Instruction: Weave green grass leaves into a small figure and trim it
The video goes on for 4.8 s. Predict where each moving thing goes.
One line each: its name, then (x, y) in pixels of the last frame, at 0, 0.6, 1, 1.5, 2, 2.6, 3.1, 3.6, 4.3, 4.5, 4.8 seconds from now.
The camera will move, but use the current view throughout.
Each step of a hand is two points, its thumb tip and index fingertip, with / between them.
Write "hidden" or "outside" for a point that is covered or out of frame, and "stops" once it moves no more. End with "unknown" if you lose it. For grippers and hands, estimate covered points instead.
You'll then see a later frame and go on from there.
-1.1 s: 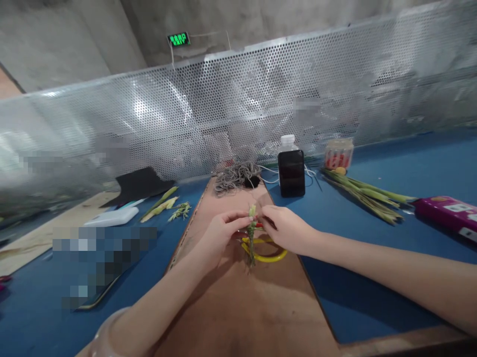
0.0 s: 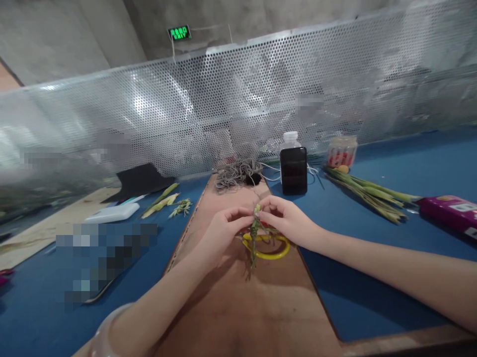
woven green grass figure: (254, 230) (252, 228) (255, 229) (255, 230) (249, 228) (248, 225) (247, 225) (256, 234) (258, 246) stops
left hand: (256, 218)/(260, 215) (253, 217)/(255, 209) (256, 218)/(258, 214) (258, 220)/(263, 216) (253, 214)/(255, 212) (251, 209)/(254, 211) (251, 208)/(252, 212) (259, 219)/(263, 220) (266, 232)/(267, 235) (267, 232)/(268, 234) (267, 232)/(260, 221)
right hand: (258, 214)/(258, 214) (257, 212)/(259, 212) (258, 213)/(260, 210) (258, 215)/(260, 212) (255, 223)/(260, 230) (261, 220)/(264, 231) (266, 214)/(273, 228) (267, 219)/(267, 231) (270, 220)/(263, 228) (266, 218)/(260, 223) (262, 216)/(260, 220)

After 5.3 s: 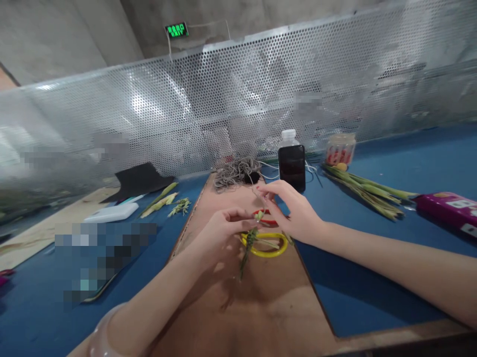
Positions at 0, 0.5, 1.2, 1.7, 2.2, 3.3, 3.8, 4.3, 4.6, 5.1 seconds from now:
woven green grass figure: (251, 238) (245, 233) (245, 231) (234, 227) (218, 218) (203, 208) (203, 209) (221, 242) (222, 248) (225, 250)
red and yellow scissors: (259, 233) (259, 233) (259, 233) (259, 233) (251, 229) (256, 227) (250, 213) stops
thin grey twine strand: (257, 193) (257, 196) (257, 196) (258, 195) (252, 196) (222, 196) (227, 201) (231, 206) (229, 212) (229, 213)
left hand: (258, 225)/(256, 220) (253, 217)/(250, 215) (254, 215)/(253, 214) (242, 212)/(241, 210) (224, 200)/(223, 200) (204, 189)/(206, 189) (202, 190)/(204, 191) (229, 225)/(228, 221) (231, 234)/(232, 229) (234, 236)/(236, 231)
right hand: (268, 203)/(256, 196) (254, 217)/(256, 223) (252, 236)/(260, 225) (270, 193)/(268, 198) (260, 237)/(255, 228) (256, 235)/(261, 215) (253, 204)/(264, 228) (254, 204)/(267, 233) (254, 212)/(268, 236) (254, 210)/(270, 234)

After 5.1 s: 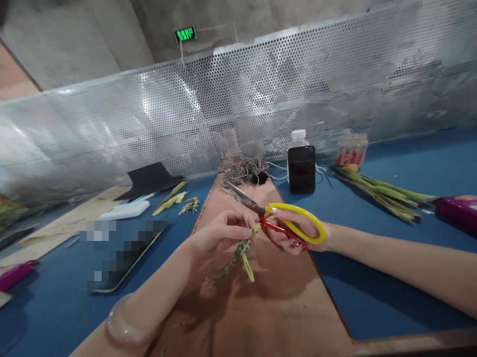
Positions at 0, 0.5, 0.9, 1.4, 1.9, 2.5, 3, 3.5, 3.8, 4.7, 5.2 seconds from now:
woven green grass figure: (242, 248) (243, 249) (244, 248) (244, 251) (245, 250) (245, 231) (249, 238) (251, 245) (252, 248) (254, 251) (253, 252)
left hand: (250, 235)/(251, 230) (251, 236)/(252, 231) (252, 236)/(254, 233) (252, 238)/(254, 233) (254, 237)/(255, 233) (252, 214)/(251, 207) (257, 224)/(256, 208) (260, 233)/(259, 220) (262, 237)/(257, 224) (263, 240)/(246, 225) (263, 241)/(244, 225)
right hand: (269, 209)/(284, 234) (272, 205)/(284, 231) (273, 204)/(274, 223) (272, 206)/(284, 233) (271, 205)/(282, 228) (275, 201)/(278, 223) (276, 201)/(283, 226) (276, 199)/(281, 226) stops

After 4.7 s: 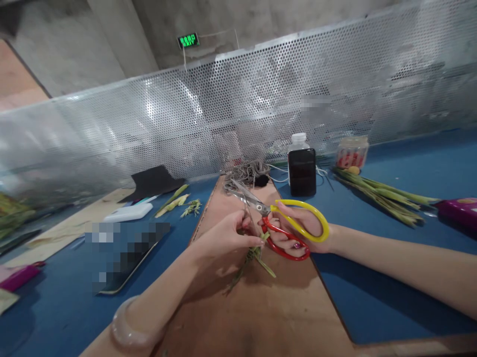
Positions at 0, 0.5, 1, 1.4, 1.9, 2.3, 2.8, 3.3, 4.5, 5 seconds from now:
woven green grass figure: (254, 253) (254, 254) (253, 255) (254, 258) (251, 252) (248, 250) (249, 241) (233, 209) (260, 229) (260, 229)
red and yellow scissors: (275, 216) (274, 216) (274, 216) (275, 216) (274, 213) (272, 211) (277, 198) (282, 186) (291, 203) (291, 203)
thin grey twine strand: (250, 218) (250, 218) (250, 218) (251, 219) (247, 212) (245, 209) (247, 198) (246, 204) (255, 205) (255, 204)
left hand: (264, 242)/(246, 228) (263, 244)/(245, 228) (264, 245)/(250, 231) (263, 246)/(252, 232) (261, 244)/(243, 227) (258, 245)/(243, 226) (258, 229)/(246, 216) (233, 194)/(209, 177) (264, 211)/(253, 194) (264, 211)/(253, 195)
right hand: (275, 204)/(278, 229) (275, 205)/(277, 228) (275, 204)/(275, 227) (274, 204)/(279, 226) (273, 203)/(281, 224) (271, 201)/(278, 222) (278, 186)/(280, 206) (282, 194)/(285, 186) (275, 221)/(275, 230) (274, 223)/(275, 231)

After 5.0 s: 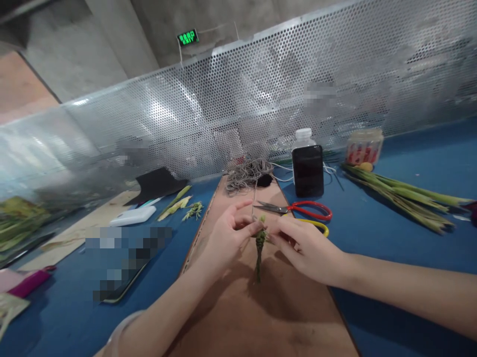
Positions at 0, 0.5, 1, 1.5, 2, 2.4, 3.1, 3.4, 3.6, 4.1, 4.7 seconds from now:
woven green grass figure: (260, 241) (262, 248) (264, 248) (269, 246) (269, 243) (270, 243) (268, 241) (269, 242) (269, 242) (265, 240) (263, 245)
thin grey twine strand: (253, 212) (255, 216) (258, 221) (263, 225) (262, 225) (263, 224) (261, 222) (262, 224) (262, 224) (259, 221) (258, 222)
left hand: (264, 222)/(253, 201) (268, 226)/(259, 205) (269, 229)/(264, 229) (267, 226)/(266, 230) (261, 227)/(263, 233) (260, 226)/(260, 234) (259, 220)/(266, 228) (267, 232)/(270, 233) (266, 231)/(268, 236) (265, 228)/(267, 232) (268, 231)/(267, 239)
right hand: (275, 235)/(277, 244) (267, 237)/(275, 241) (272, 232)/(270, 239) (272, 231)/(269, 237) (272, 230)/(271, 236) (273, 228)/(276, 237) (270, 229)/(272, 238) (272, 228)/(272, 236) (273, 228)/(270, 234) (276, 227)/(267, 229) (277, 241)/(269, 237)

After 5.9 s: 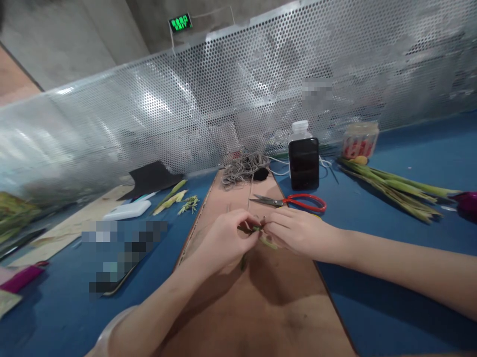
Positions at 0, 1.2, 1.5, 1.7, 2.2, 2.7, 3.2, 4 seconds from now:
woven green grass figure: (256, 234) (253, 223) (254, 220) (254, 222) (257, 224) (258, 223) stops
left hand: (257, 232)/(262, 227) (257, 225)/(267, 216) (256, 224)/(265, 219) (258, 226)/(266, 218) (258, 226)/(267, 218) stops
right hand: (270, 232)/(268, 233) (271, 228)/(266, 227) (271, 223)/(265, 227) (270, 223)/(262, 222) (271, 221)/(265, 226) (270, 219)/(270, 228) (273, 217)/(267, 223) (274, 217)/(272, 223)

